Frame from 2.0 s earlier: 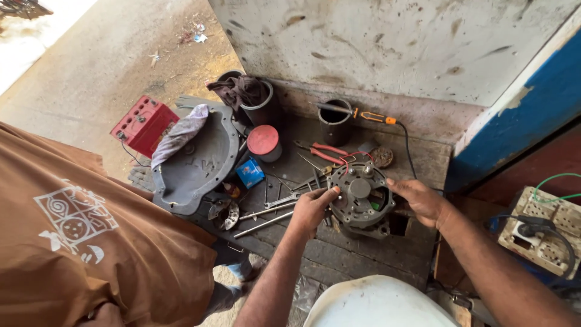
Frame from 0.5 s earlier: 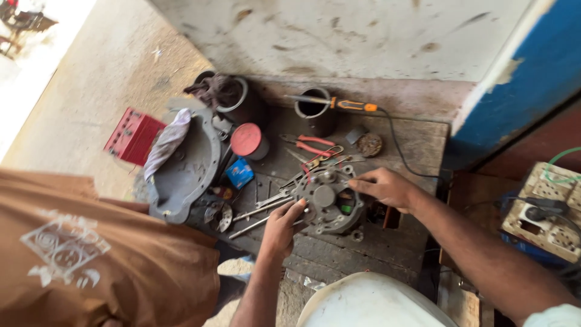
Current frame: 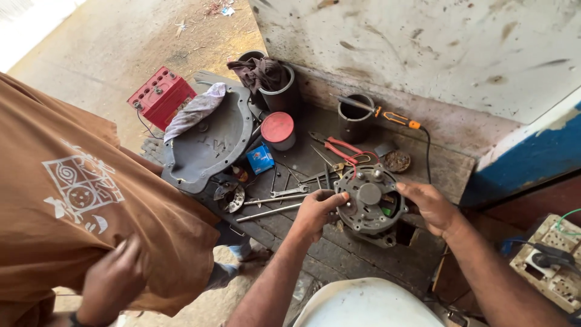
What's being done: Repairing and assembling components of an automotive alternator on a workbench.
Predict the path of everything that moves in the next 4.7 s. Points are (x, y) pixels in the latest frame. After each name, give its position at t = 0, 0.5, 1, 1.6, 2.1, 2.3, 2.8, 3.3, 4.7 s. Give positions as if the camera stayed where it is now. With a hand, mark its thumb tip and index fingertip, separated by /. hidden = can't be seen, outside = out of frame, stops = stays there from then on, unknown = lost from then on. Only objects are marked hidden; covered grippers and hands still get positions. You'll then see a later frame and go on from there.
round grey alternator end cover with red wire: (369, 197) (362, 206) (369, 216) (386, 197) (367, 192) (365, 192) (362, 179) (356, 194) (354, 191)
left hand: (343, 193)/(342, 194) (346, 187)/(350, 163) (351, 201)/(377, 158) (340, 178)/(348, 144) (333, 190)/(340, 175) (333, 188)/(341, 176) (323, 170)/(334, 163) (320, 182)/(325, 174) (326, 187)/(329, 183)
right hand: (402, 188)/(391, 189) (395, 227)/(391, 202) (430, 243)/(398, 205) (409, 223)/(399, 203) (408, 201)/(393, 194) (403, 202)/(394, 198) (400, 191)/(398, 168) (394, 200)/(394, 182) (384, 195)/(374, 173)

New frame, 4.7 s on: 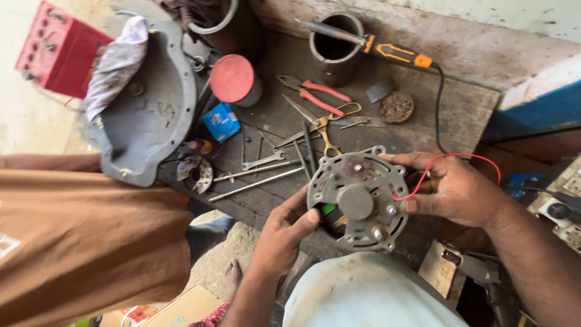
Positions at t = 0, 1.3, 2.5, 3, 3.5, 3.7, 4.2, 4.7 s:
round grey alternator end cover with red wire: (357, 202) (360, 201) (362, 203) (361, 205) (358, 207) (361, 209) (361, 215) (361, 223)
left hand: (315, 213)/(319, 182) (314, 208)/(321, 187) (360, 160)/(366, 164) (368, 171)/(370, 164) (366, 179)/(369, 167) (370, 179)/(373, 169) (376, 187)/(376, 175) (294, 245)/(336, 212)
right hand: (402, 211)/(383, 161) (406, 204)/(389, 168) (402, 252)/(404, 212) (400, 255)/(398, 223) (409, 255)/(394, 229) (427, 279)/(402, 248) (489, 284)/(458, 246) (407, 214)/(399, 182)

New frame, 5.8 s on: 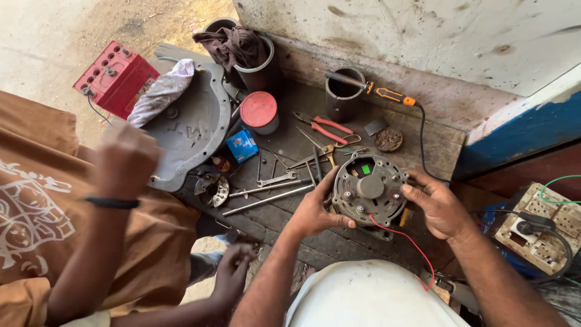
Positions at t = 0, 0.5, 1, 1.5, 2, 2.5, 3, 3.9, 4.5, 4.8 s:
left hand: (355, 228)/(336, 166) (355, 228)/(336, 167) (353, 228)/(334, 165) (337, 177)/(333, 160) (332, 172)/(331, 158) (328, 170)/(329, 158) (329, 171)/(328, 158) (327, 172)/(329, 160) (326, 190)/(321, 173) (314, 234)/(311, 226)
right hand: (406, 188)/(397, 176) (406, 189)/(395, 177) (408, 188)/(397, 175) (404, 186)/(397, 174) (402, 183)/(398, 172) (397, 182)/(393, 171) (393, 183)/(393, 168) (389, 183)/(389, 169) (432, 197)/(423, 188) (438, 232)/(435, 225)

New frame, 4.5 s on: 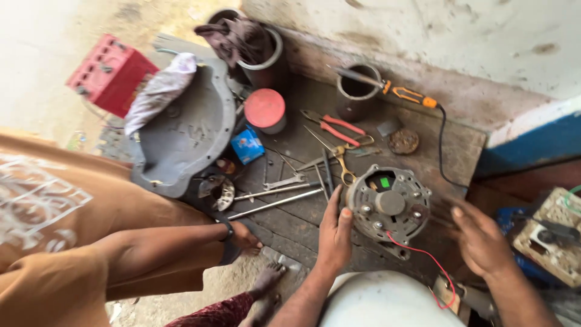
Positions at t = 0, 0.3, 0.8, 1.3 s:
left hand: (347, 210)/(339, 188) (331, 250)/(325, 239) (361, 239)/(332, 213) (374, 234)/(343, 208)
right hand: (458, 213)/(446, 201) (460, 246)/(454, 237) (445, 209)/(419, 176) (417, 201)/(404, 173)

